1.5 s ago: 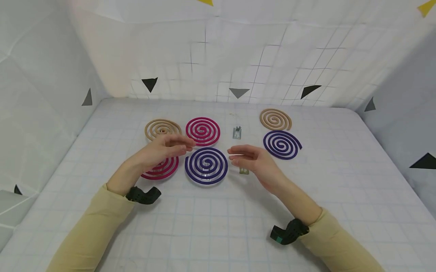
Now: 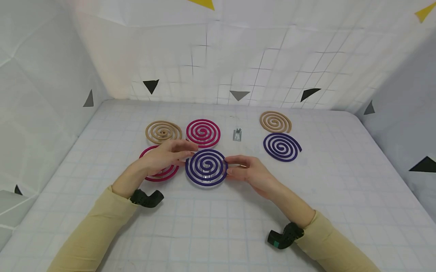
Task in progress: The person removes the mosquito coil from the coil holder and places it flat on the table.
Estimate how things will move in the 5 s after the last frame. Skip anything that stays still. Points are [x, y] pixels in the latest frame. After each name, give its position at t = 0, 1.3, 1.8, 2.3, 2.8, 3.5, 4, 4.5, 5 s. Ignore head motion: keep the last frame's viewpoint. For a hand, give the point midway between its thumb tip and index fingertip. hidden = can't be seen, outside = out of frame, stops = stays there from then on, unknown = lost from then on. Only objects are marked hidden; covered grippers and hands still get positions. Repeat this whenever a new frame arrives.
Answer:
purple mosquito coil: [206, 167] [207, 163] [210, 161] [212, 162] [226, 161] [267, 152] [287, 144] [290, 147] [291, 150]
left hand: [199, 151] [198, 151] [199, 150] [200, 150] [211, 152] [249, 145] [268, 135] [271, 142] [273, 145]
right hand: [231, 166] [232, 164] [235, 161] [237, 159] [249, 154] [291, 145] [311, 138] [312, 138] [313, 143]

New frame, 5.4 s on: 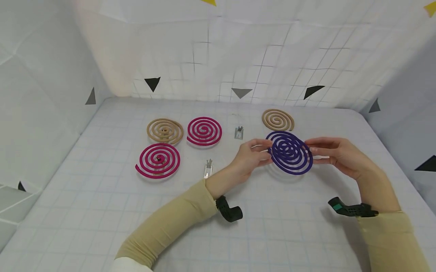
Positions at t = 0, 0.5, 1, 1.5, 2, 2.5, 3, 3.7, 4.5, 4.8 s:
purple mosquito coil: [292, 154] [293, 163] [292, 170] [293, 174] [293, 177] stops
left hand: [276, 150] [278, 156] [278, 162] [279, 164] [278, 164] [277, 168] stops
right hand: [314, 147] [312, 153] [313, 162] [315, 166] [315, 170] [313, 171] [312, 172] [309, 166] [313, 164] [313, 163]

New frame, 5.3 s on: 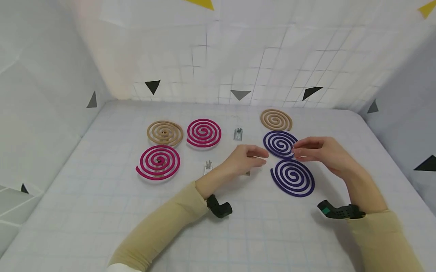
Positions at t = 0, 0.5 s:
left hand: [271, 159] [230, 124]
right hand: [299, 148] [271, 128]

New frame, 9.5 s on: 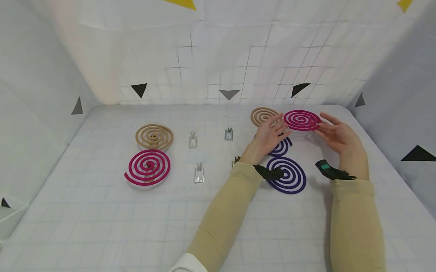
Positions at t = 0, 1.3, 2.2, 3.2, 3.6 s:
left hand: [285, 114] [292, 122] [290, 124] unknown
right hand: [324, 116] [323, 119] [321, 118] [322, 116] [318, 105]

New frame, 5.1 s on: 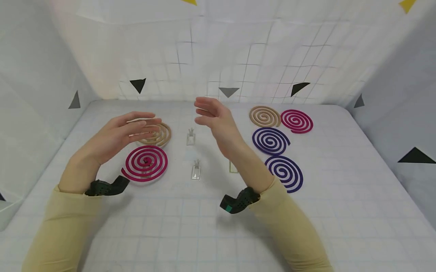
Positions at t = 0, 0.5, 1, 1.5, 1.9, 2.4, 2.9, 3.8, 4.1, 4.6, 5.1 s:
left hand: [154, 120] [129, 118] [124, 136] [128, 148] [133, 153] [137, 153] [137, 153] [137, 152] stops
right hand: [202, 109] [191, 122] [175, 141] [173, 151] [171, 158] stops

